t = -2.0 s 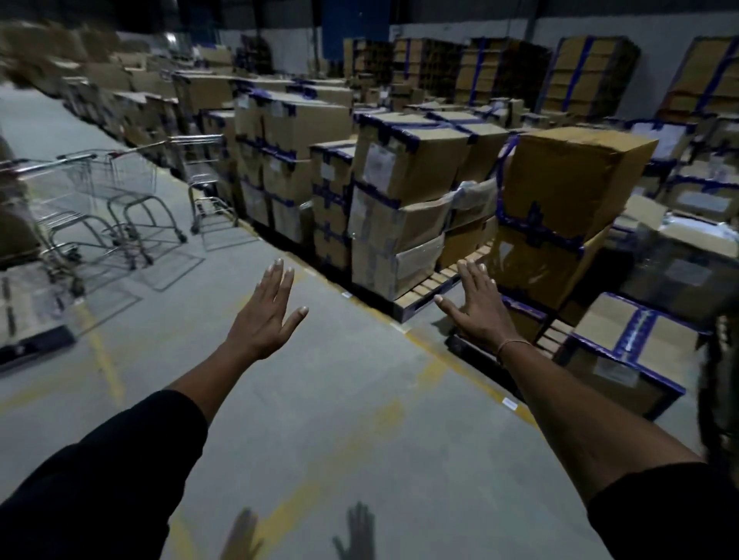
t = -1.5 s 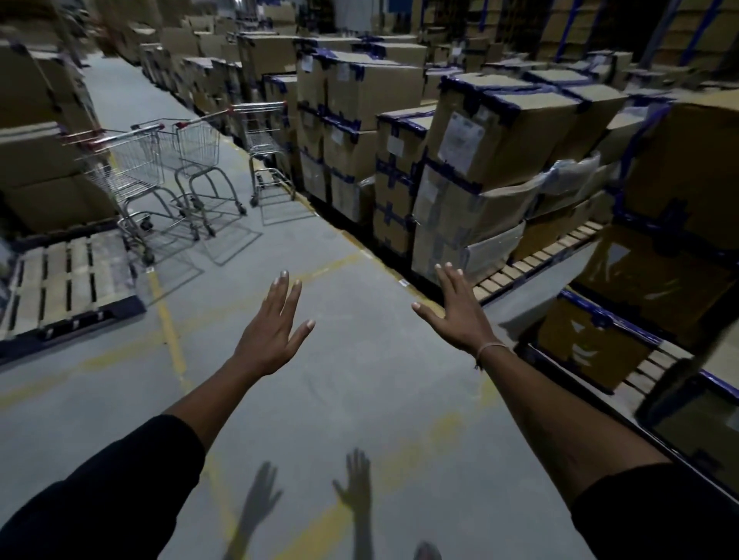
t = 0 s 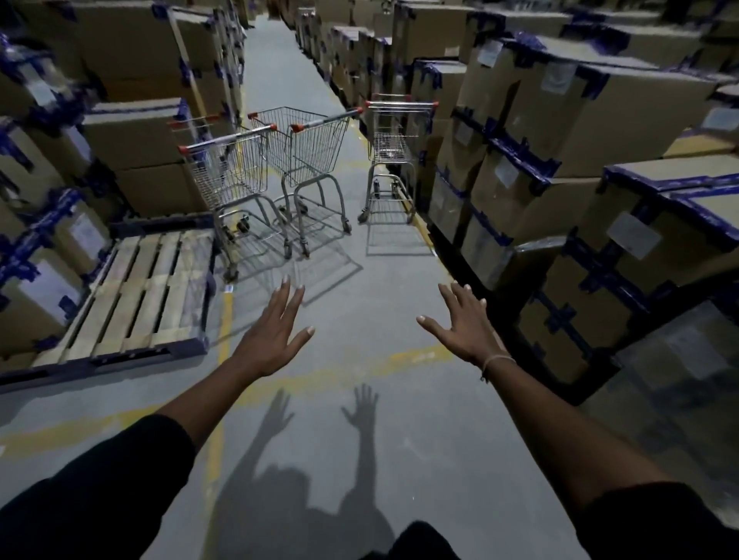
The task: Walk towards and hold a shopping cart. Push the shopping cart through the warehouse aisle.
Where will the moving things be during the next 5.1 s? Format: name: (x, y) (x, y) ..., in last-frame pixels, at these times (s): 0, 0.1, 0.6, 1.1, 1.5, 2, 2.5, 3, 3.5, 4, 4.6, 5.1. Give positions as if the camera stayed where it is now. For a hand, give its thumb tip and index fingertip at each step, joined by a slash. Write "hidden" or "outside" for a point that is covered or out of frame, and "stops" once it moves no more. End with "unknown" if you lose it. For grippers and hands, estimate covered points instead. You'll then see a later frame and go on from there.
metal shopping cart with red corners and white handle label: (307, 158) (307, 158) (307, 158) (307, 158) (307, 158) (309, 100) (312, 105) (314, 104) (316, 110) (323, 120) (340, 132) (347, 141)
left hand: (311, 327)/(300, 285) (309, 308)/(298, 271) (313, 202)/(302, 181) (317, 166)/(306, 155) (308, 134)/(301, 123) (318, 118)/(310, 117) (322, 120)/(313, 128) (323, 119)/(312, 131) (321, 127)/(310, 139) (323, 139)/(311, 151) (336, 154)/(322, 169) (333, 161)/(319, 177)
right hand: (421, 315)/(442, 283) (412, 296)/(431, 268) (379, 198)/(393, 185) (358, 157)/(369, 150) (341, 129)/(352, 124) (334, 108)/(339, 104) (335, 111)/(344, 119) (335, 117)/(349, 121) (336, 126)/(352, 131) (340, 137)/(359, 144) (355, 156)/(375, 158) (354, 168)/(376, 173)

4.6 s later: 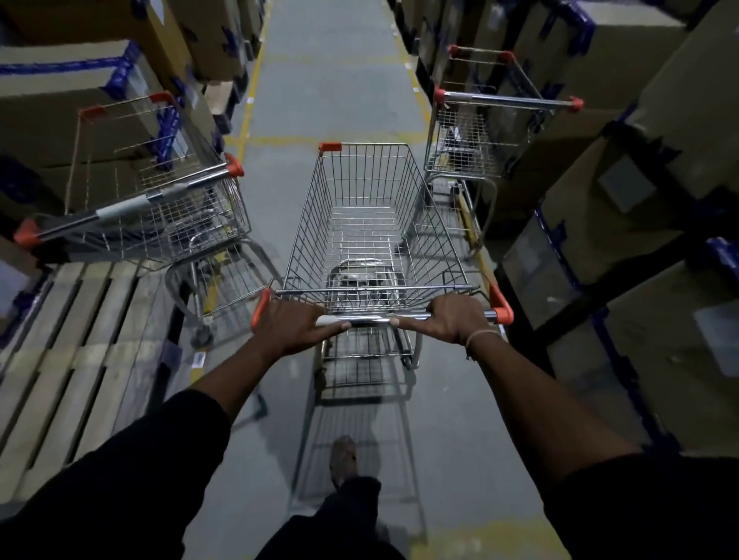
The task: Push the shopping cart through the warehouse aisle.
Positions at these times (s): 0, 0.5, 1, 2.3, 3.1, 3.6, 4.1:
metal shopping cart with red corners and white handle label: (368, 248) (394, 280) (415, 342) outside outside hidden hidden
left hand: (349, 325)/(317, 330) (334, 385)/(302, 376) (285, 484)/(263, 447) outside unknown
right hand: (396, 322)/(444, 324) (387, 394)/(444, 411) (340, 520)/outside outside unknown

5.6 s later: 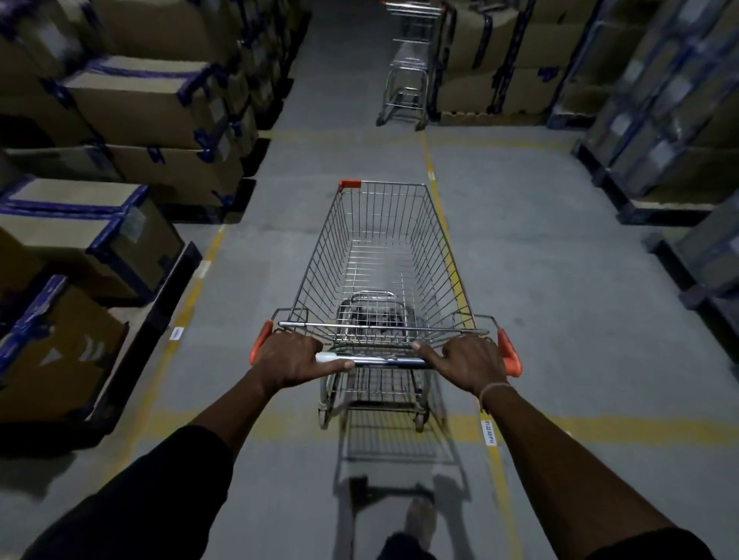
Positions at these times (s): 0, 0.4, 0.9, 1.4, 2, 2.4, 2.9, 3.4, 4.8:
metal shopping cart with red corners and white handle label: (379, 282) (392, 196) (389, 133) (382, 84) (385, 52) (385, 35) (375, 20) (359, 10) (336, 7)
left hand: (350, 362)/(301, 369) (369, 260)/(330, 271) (375, 183)/(346, 201) (369, 125)/(346, 144) (375, 86)/(355, 104) (380, 68)/(360, 86) (372, 50)/(354, 65) (364, 35)/(348, 53) (356, 22)/(352, 39)
right hand: (415, 347)/(459, 374) (418, 251)/(452, 278) (413, 178)/(439, 201) (401, 124)/(423, 144) (401, 85)/(419, 100) (402, 65)/(418, 80) (391, 48)/(406, 59) (378, 37)/(393, 43) (348, 22)/(355, 29)

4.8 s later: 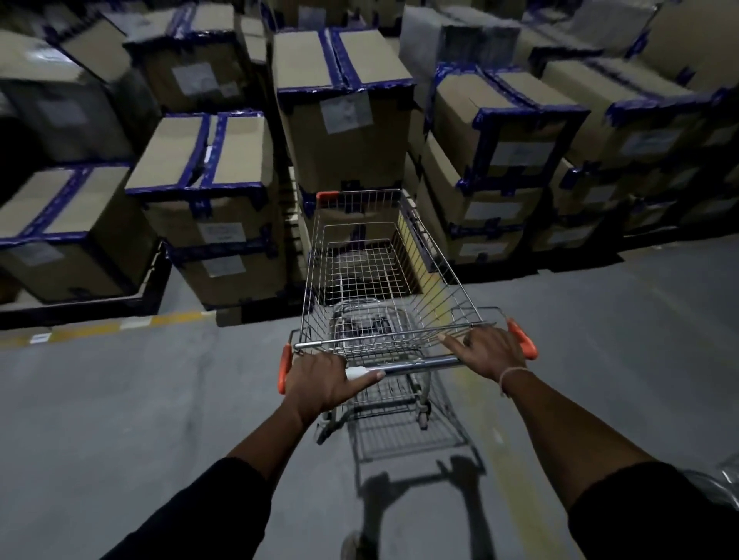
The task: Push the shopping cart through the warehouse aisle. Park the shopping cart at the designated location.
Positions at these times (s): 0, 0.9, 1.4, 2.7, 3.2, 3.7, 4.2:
metal shopping cart with red corners and white handle label: (375, 293) (364, 281) (378, 311) stops
metal shopping cart with red corners and plain chrome handle: (718, 496) (718, 496) (718, 496) outside outside outside outside
left hand: (380, 374)/(331, 384) (394, 373)/(347, 360) (548, 431)/(520, 384) outside outside outside outside
right hand: (441, 338)/(477, 363) (458, 335)/(468, 340) (569, 409)/(574, 372) outside outside outside outside

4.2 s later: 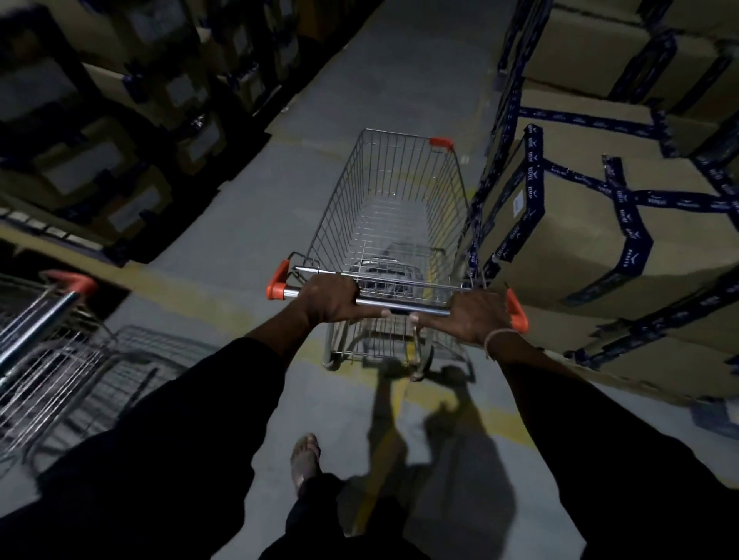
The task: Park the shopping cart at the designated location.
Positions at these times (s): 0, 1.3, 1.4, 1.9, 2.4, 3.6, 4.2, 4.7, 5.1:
metal shopping cart with red corners and plain chrome handle: (395, 233) outside outside outside outside hidden hidden outside outside
left hand: (384, 315)/(338, 307) outside outside outside outside unknown
right hand: (411, 318)/(458, 326) outside outside outside outside outside outside outside outside

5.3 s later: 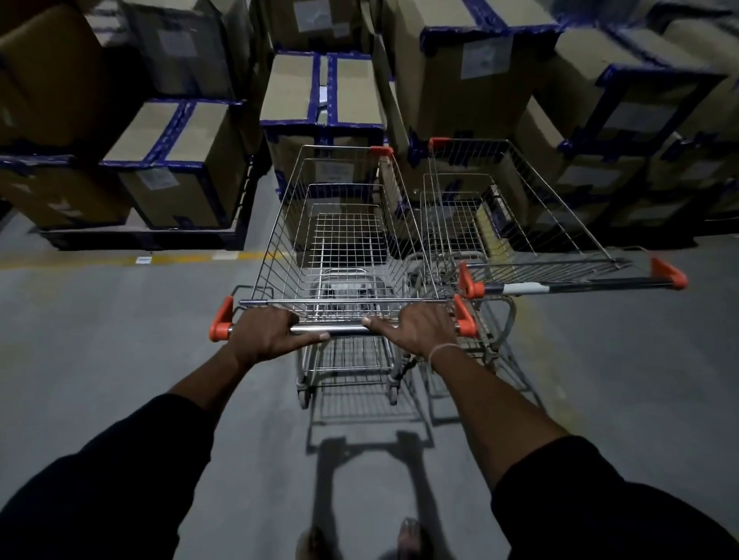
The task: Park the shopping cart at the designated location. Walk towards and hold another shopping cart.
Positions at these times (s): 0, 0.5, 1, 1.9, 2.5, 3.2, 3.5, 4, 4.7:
metal shopping cart with red corners and white handle label: (499, 233) (499, 233) (495, 231) (515, 238) (520, 245) (382, 306) hidden hidden hidden
metal shopping cart with red corners and plain chrome handle: (343, 252) (343, 239) (354, 244) (378, 245) (353, 248) (320, 261) (320, 261) hidden hidden
left hand: (324, 335)/(281, 339) (327, 323)/(289, 323) (423, 327)/(396, 297) (509, 313)/(510, 296) (409, 346)/(415, 303) outside outside outside outside
right hand: (367, 321)/(409, 335) (368, 305)/(408, 320) (421, 291)/(439, 288) (523, 301)/(531, 298) (496, 301)/(513, 292) (103, 378)/(146, 310) outside outside outside

